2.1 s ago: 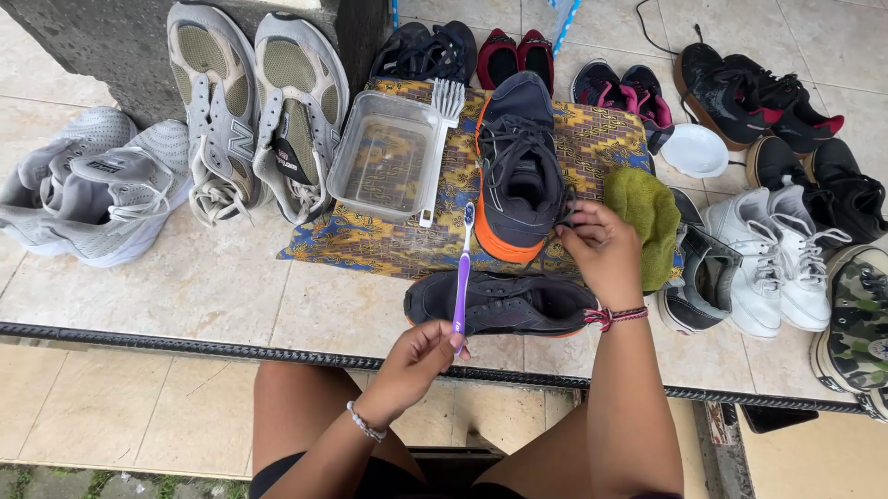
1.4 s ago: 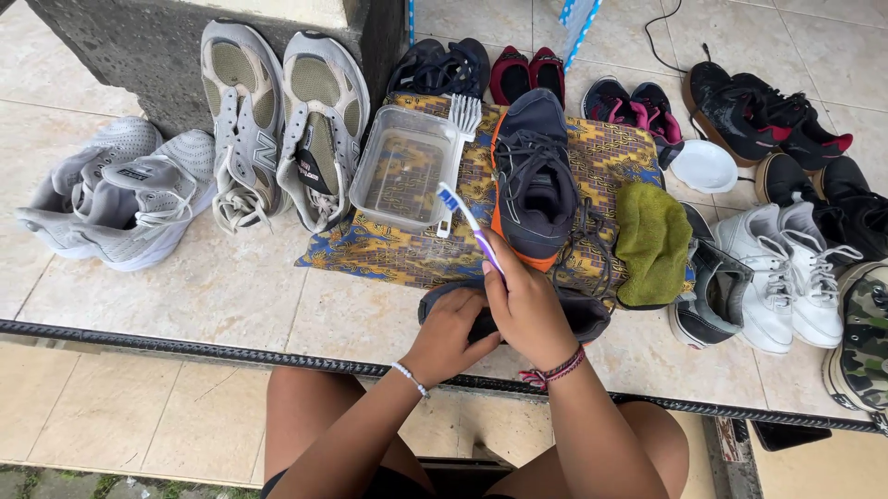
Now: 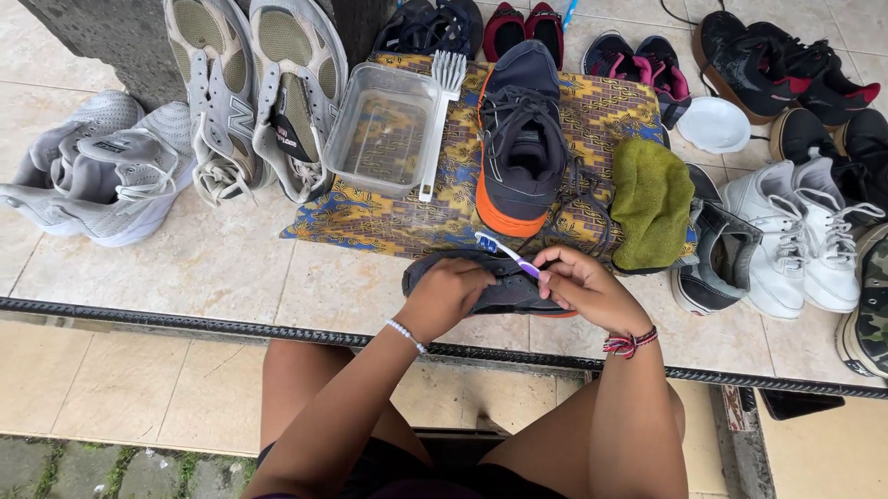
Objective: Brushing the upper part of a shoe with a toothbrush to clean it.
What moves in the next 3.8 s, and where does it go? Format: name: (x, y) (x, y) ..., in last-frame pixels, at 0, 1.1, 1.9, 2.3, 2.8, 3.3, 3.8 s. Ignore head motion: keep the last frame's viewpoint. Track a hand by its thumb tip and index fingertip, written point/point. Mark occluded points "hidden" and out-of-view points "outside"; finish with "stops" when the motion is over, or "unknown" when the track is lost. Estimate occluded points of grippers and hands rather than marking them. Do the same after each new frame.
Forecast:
purple and white toothbrush: (524, 265) (535, 269) (525, 272) (510, 267) (498, 265) (497, 256) (510, 259)
dark gray and orange sneaker without laces: (497, 288) (485, 288) stops
left hand: (481, 284)/(491, 283) (516, 286)/(517, 278) (491, 264)/(480, 246) (488, 226)/(489, 249) (496, 226)/(492, 245) (485, 283)/(491, 247) (497, 270)/(493, 248)
right hand: (544, 278)/(532, 267) (552, 281)/(541, 268) (536, 288)/(530, 274) (521, 288)/(519, 270) (506, 286)/(508, 270) (501, 260)/(490, 222) (524, 274)/(504, 250)

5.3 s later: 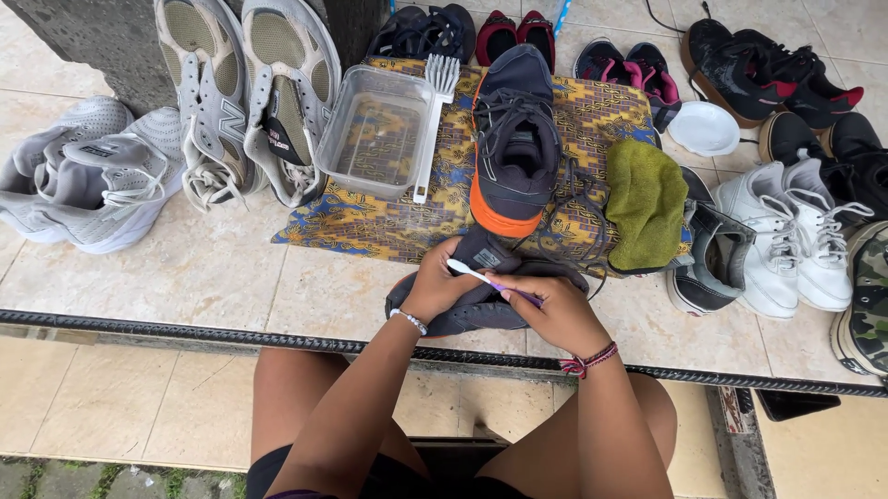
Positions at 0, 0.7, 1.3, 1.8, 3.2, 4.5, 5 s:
purple and white toothbrush: (495, 284) (506, 262) (513, 282) (503, 265) (495, 288) (496, 268) (505, 261)
left hand: (484, 259)/(481, 247) (483, 268)/(478, 245) (446, 236)/(465, 246) (447, 239)/(460, 252) (444, 235)/(460, 255) (448, 239)/(457, 235) (467, 247)/(475, 233)
right hand: (506, 287)/(486, 269) (517, 274)/(500, 250) (509, 281)/(493, 265) (511, 274)/(500, 269) (509, 293)/(496, 295) (511, 273)/(488, 254) (519, 273)/(504, 255)

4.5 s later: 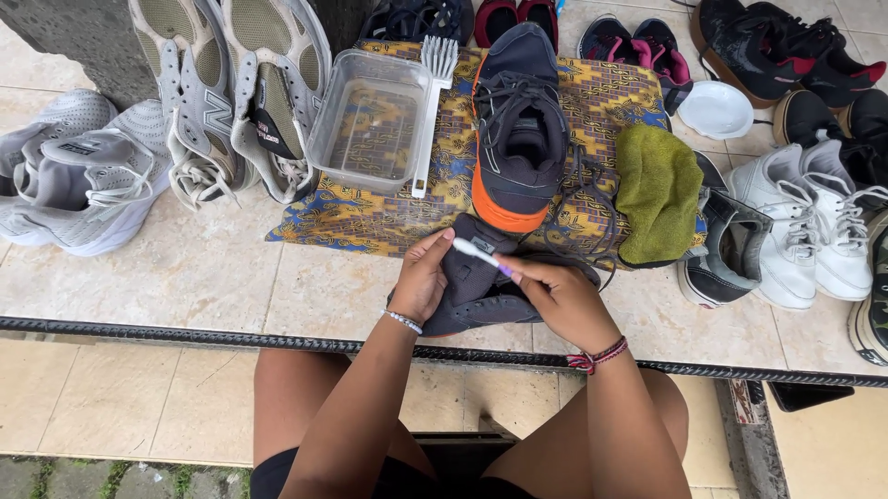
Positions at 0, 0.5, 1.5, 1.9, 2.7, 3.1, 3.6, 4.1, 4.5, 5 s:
purple and white toothbrush: (502, 266) (512, 258) (396, 149) (383, 160) (523, 289) (521, 284) (520, 292) (529, 266) (515, 285) (519, 262)
left hand: (451, 233)/(460, 229) (471, 243)/(479, 228) (481, 288)/(483, 266) (485, 280)/(485, 250) (500, 290)/(491, 238) (502, 287)/(493, 237) (501, 288)/(499, 237) (500, 283)/(499, 231) (489, 283)/(487, 234) (494, 292)/(492, 241)
right hand: (518, 271)/(494, 251) (526, 270)/(510, 251) (422, 164)/(409, 160) (413, 174)/(396, 163) (543, 298)/(535, 288) (541, 294)/(534, 288) (536, 300)/(532, 291) (543, 280)/(542, 271) (531, 293)/(527, 287) (542, 276)/(539, 267)

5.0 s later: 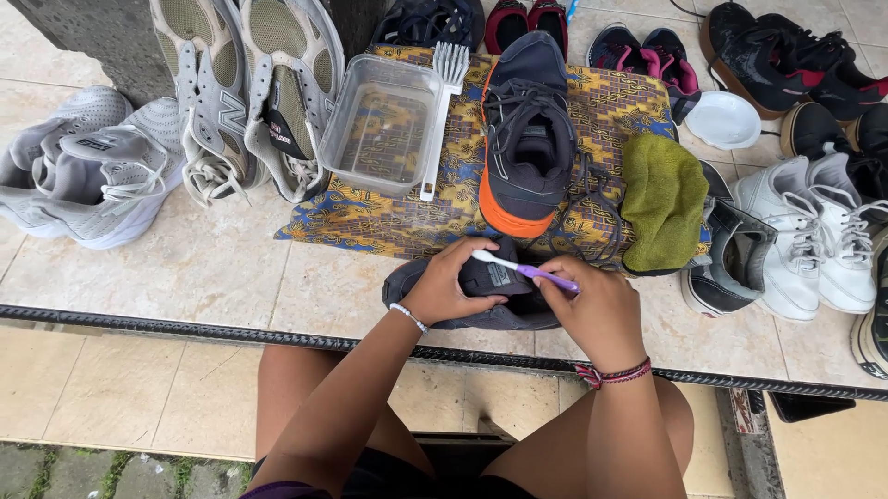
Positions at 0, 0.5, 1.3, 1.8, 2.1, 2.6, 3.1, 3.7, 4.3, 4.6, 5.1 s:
purple and white toothbrush: (524, 269) (513, 284) (515, 290) (532, 279) (555, 268) (508, 285) (541, 266) (514, 268) (518, 268) (536, 264) (497, 231)
left hand: (499, 298)/(498, 247) (504, 299)/(501, 251) (503, 296)/(493, 243) (489, 275)/(491, 249) (484, 262)/(489, 245) (482, 257)/(487, 242) (481, 257)/(485, 238) (481, 264)/(487, 252) (478, 261)/(485, 251) (487, 269)/(494, 259) (486, 261)/(460, 232)
right hand: (546, 283)/(544, 274) (530, 288)/(522, 286) (528, 297)/(529, 291) (545, 281)/(559, 278) (566, 274)/(584, 270) (513, 291)/(529, 285) (549, 273)/(571, 266) (526, 271)/(543, 273) (521, 273)/(541, 276) (544, 266)/(562, 272) (522, 258)/(524, 243)

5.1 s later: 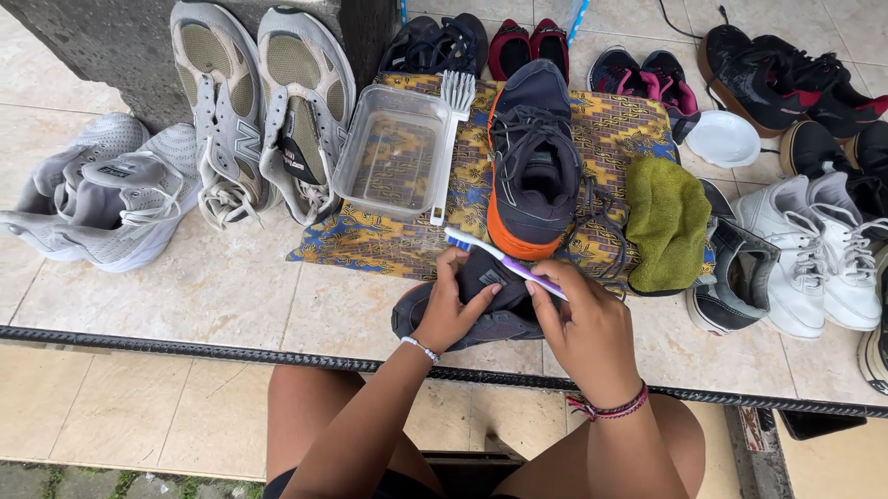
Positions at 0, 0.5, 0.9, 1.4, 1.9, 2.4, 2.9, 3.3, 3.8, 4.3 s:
purple and white toothbrush: (508, 261) (426, 193) (481, 217) (551, 287) (507, 286) (513, 287) (528, 291) (534, 314) stops
left hand: (496, 286)/(470, 258) (507, 305)/(477, 247) (495, 299)/(476, 244) (493, 271)/(490, 264) (477, 274)/(478, 274) (478, 274)/(481, 276) (467, 266)/(475, 265) stops
right hand: (533, 286)/(535, 272) (443, 202)/(445, 211) (512, 240)/(510, 236) (578, 310)/(567, 296) (529, 306)/(506, 277) (531, 313)/(499, 273) (554, 318)/(529, 284) (560, 324)/(539, 320) (560, 327)/(541, 322) (564, 327)/(547, 319)

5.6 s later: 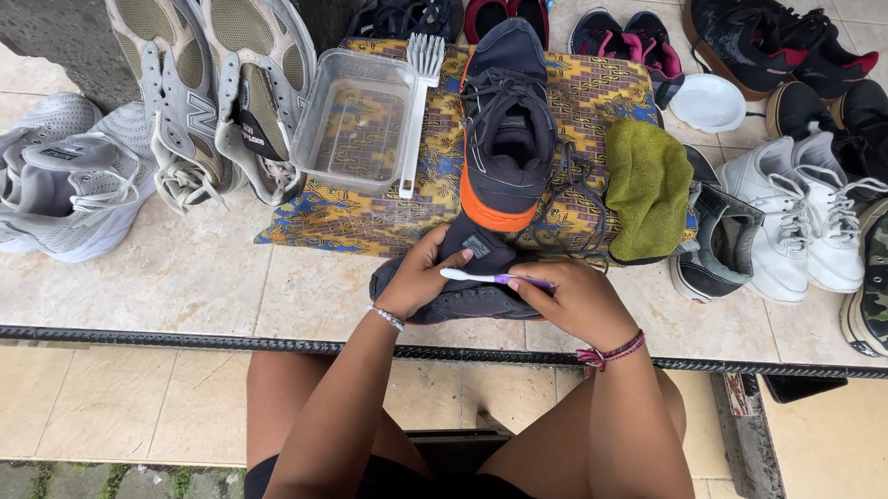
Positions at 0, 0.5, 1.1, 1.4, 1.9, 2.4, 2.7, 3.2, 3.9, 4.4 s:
right hand: (519, 279)/(497, 269) (526, 280)/(525, 277) (519, 291)/(516, 285) stops

